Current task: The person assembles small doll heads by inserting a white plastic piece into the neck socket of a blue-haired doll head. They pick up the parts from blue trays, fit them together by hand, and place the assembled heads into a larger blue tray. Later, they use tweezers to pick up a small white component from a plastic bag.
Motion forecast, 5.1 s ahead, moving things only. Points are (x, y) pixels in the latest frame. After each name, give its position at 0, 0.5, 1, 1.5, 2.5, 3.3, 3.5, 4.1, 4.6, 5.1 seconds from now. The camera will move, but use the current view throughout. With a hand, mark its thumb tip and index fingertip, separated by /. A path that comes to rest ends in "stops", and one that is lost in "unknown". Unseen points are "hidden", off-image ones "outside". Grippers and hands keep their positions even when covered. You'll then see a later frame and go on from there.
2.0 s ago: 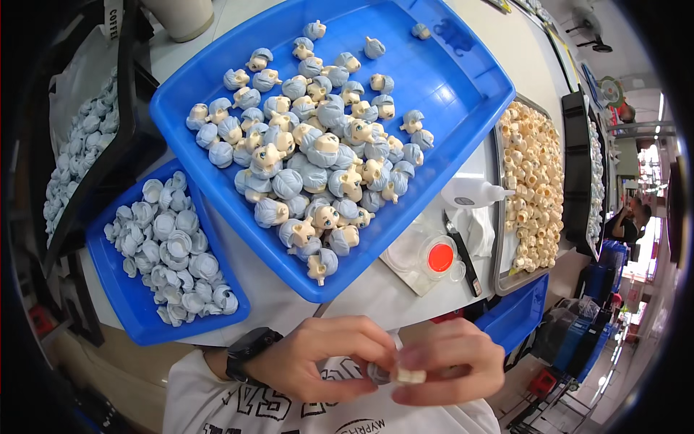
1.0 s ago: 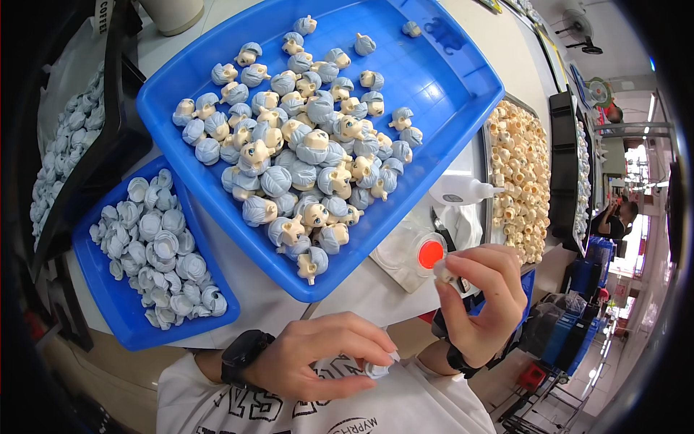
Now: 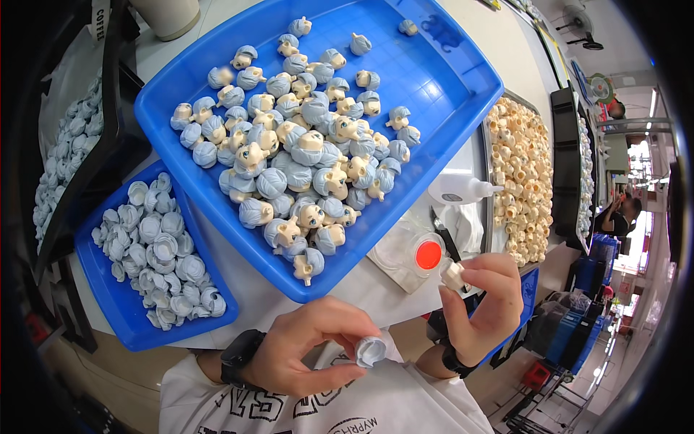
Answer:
cream doll head: (454, 276) (391, 358) (373, 355) (355, 360) hidden hidden hidden hidden hidden hidden
light blue doll hair cap: (371, 350) (368, 351) (358, 352) (342, 356) hidden hidden hidden hidden hidden hidden
left hand: (361, 375)/(366, 339) (359, 370)/(366, 334) (350, 369)/(350, 302) (338, 374)/(339, 298) (262, 383)/(269, 300) (124, 313)/(90, 263) (143, 318)/(102, 259) (145, 299)/(93, 250) (134, 284)/(105, 232) (138, 299)/(116, 251)
right hand: (442, 288)/(466, 273) (394, 359)/(402, 350) (360, 375)/(368, 332) (335, 379)/(351, 336) (426, 323)/(461, 311) (427, 277)/(454, 253) (453, 287)/(486, 254) (506, 277)/(503, 262) (501, 269)/(492, 259) (493, 268)/(484, 260)

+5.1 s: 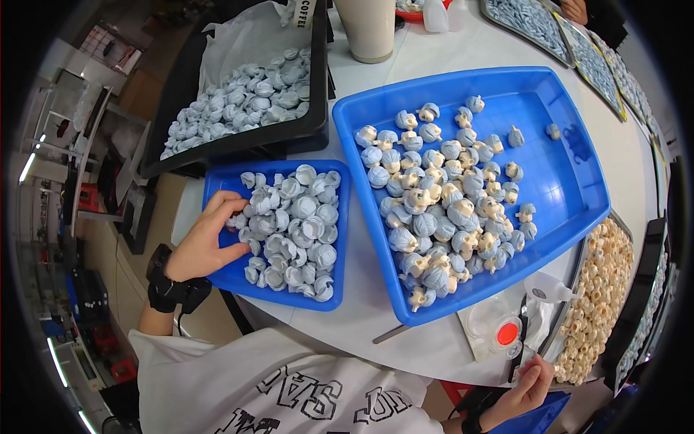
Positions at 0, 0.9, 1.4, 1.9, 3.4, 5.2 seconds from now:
handful of light blue hair caps: hidden hidden (246, 227) (235, 228) (214, 232) (396, 375)
left hand: (242, 248)/(247, 202) (247, 246)/(249, 197) (246, 245)/(248, 215) (241, 240)/(239, 216) (207, 219)/(220, 211) (400, 371)/(431, 365)
right hand: (539, 368)/(536, 358) (537, 364)/(535, 355) (534, 363)/(532, 354) (534, 363)/(532, 354) (562, 356)/(569, 351) (376, 396)/(401, 383)

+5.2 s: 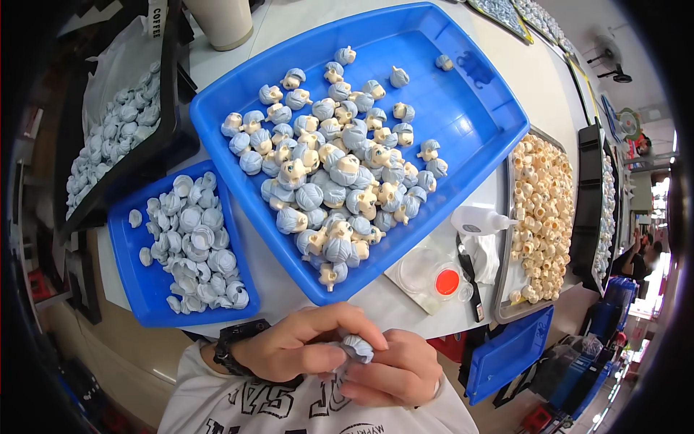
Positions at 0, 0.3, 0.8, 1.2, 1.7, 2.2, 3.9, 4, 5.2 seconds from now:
large blue plastic tray: (360, 143) (360, 143) (360, 143) (371, 130) (366, 141) stops
handful of light blue hair caps: (338, 363) (328, 349) (264, 314) (291, 289) (326, 343) (315, 342) (315, 318) stops
cream doll head: hidden hidden (341, 351) (339, 358) (354, 369) hidden (461, 291) (460, 291) (410, 350)
light blue doll hair cap: (357, 348) (335, 340) (261, 294) (287, 265) (339, 343) (337, 320) (333, 333) (333, 330) (341, 326)
left hand: (341, 358)/(373, 342) (325, 344)/(354, 335) (251, 292)/(274, 286) (274, 261)/(295, 256) (345, 346)/(353, 341) (335, 315)/(364, 321) (308, 327)/(338, 320) (308, 327)/(336, 319) (328, 335)/(346, 311)
right hand: (334, 386)/(350, 368) (330, 380)/(328, 361) (337, 355)/(333, 335) (333, 370)/(338, 349) (353, 368)/(362, 363) (345, 348)/(350, 339) (454, 305)/(469, 280) (453, 305)/(469, 280) (398, 353)/(422, 335)

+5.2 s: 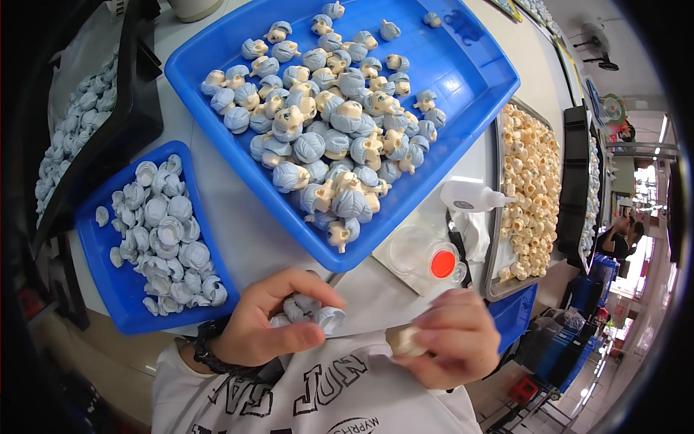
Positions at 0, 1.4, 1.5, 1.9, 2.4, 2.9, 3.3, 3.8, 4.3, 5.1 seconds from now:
large blue plastic tray: (345, 113) (345, 113) (345, 113) (345, 113) (337, 109) (341, 111) (341, 106) (351, 91) (347, 91) (358, 90)
handful of light blue hair caps: (295, 311) (290, 297) (284, 295) (285, 289) (269, 289) (254, 295) (258, 306) (246, 303) (244, 298) (250, 304)
cream doll head: (408, 342) (374, 357) (367, 357) (363, 340) (339, 330) (297, 346) hidden hidden hidden hidden
light blue doll hair cap: (330, 320) (355, 359) (349, 360) (344, 342) (322, 330) (283, 345) hidden hidden hidden hidden
left hand: (316, 334)/(333, 302) (297, 299)/(322, 290) (289, 290)/(304, 257) (294, 283)/(288, 232) (281, 297)/(285, 239) (248, 271)/(261, 233) (258, 278)/(264, 234) (247, 274)/(254, 225) (242, 268)/(249, 223) (252, 277)/(271, 233)
right hand: (394, 344)/(420, 326) (322, 366)/(349, 325) (322, 370)/(345, 328) (318, 362)/(337, 302) (301, 352)/(323, 296) (278, 352)/(290, 307) (307, 292)/(320, 229) (483, 295)/(499, 297) (470, 285)/(486, 289) (523, 143)/(506, 107)

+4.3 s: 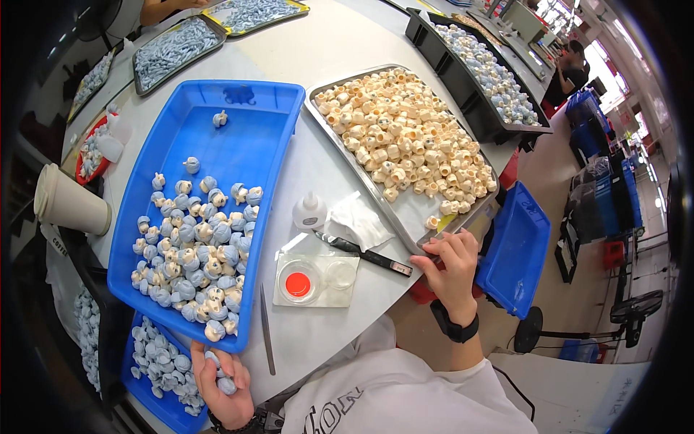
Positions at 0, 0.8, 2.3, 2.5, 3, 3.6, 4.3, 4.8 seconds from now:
large blue plastic tray: (208, 206) (204, 207) (228, 223) stops
handful of light blue hair caps: (221, 374) (221, 376) (259, 381) (253, 385) (253, 389) (252, 394) (248, 374) (248, 373)
cream doll head: hidden hidden (293, 390) (278, 380) (366, 355) (339, 280) (332, 341) (299, 371)
light blue doll hair cap: hidden hidden (276, 378) (280, 382) (282, 392) (285, 405) (290, 370) (290, 371)
left hand: (203, 356)/(201, 329) (207, 358)/(209, 328) (259, 382)/(284, 373) (257, 385)/(281, 366) (231, 396)/(283, 379) (273, 417)/(286, 391) (267, 380)/(274, 355) (272, 380)/(275, 356)
right hand: (414, 260)/(432, 251) (337, 121)/(296, 114) (275, 400)/(278, 394) (264, 382)/(249, 379) (325, 371)/(325, 344) (323, 294)/(304, 276) (308, 352)/(304, 337) (292, 378)/(278, 363)

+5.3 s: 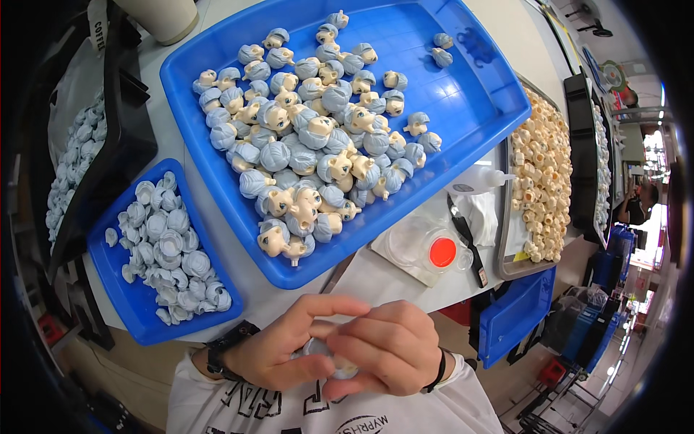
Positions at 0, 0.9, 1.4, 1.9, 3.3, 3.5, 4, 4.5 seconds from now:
handful of light blue hair caps: (309, 348) (264, 377) (292, 351) (295, 355) (292, 343) (290, 344) (289, 343) (251, 351)
cream doll head: (343, 361) (305, 250) stops
light blue doll hair cap: (327, 354) (319, 240) stops
cream doll head: hidden hidden (532, 258) (487, 286) (393, 353) (365, 347) (346, 352) (327, 356)
light blue doll hair cap: hidden hidden (333, 357) (340, 358) (351, 345) (345, 347) (332, 349) (313, 353)
left hand: (333, 378)/(348, 300) (259, 410)/(283, 370) (332, 381)/(349, 337) (338, 379)/(358, 337) (340, 365)/(346, 325) (341, 365)/(348, 326) (334, 370)/(334, 301) (270, 381)/(261, 311)
right hand: (327, 374)/(341, 337) (528, 259)/(543, 234) (531, 256)/(534, 247) (477, 297)/(500, 279) (383, 357)/(410, 340) (365, 358)/(376, 341) (340, 358)/(345, 325) (319, 338)/(314, 317)

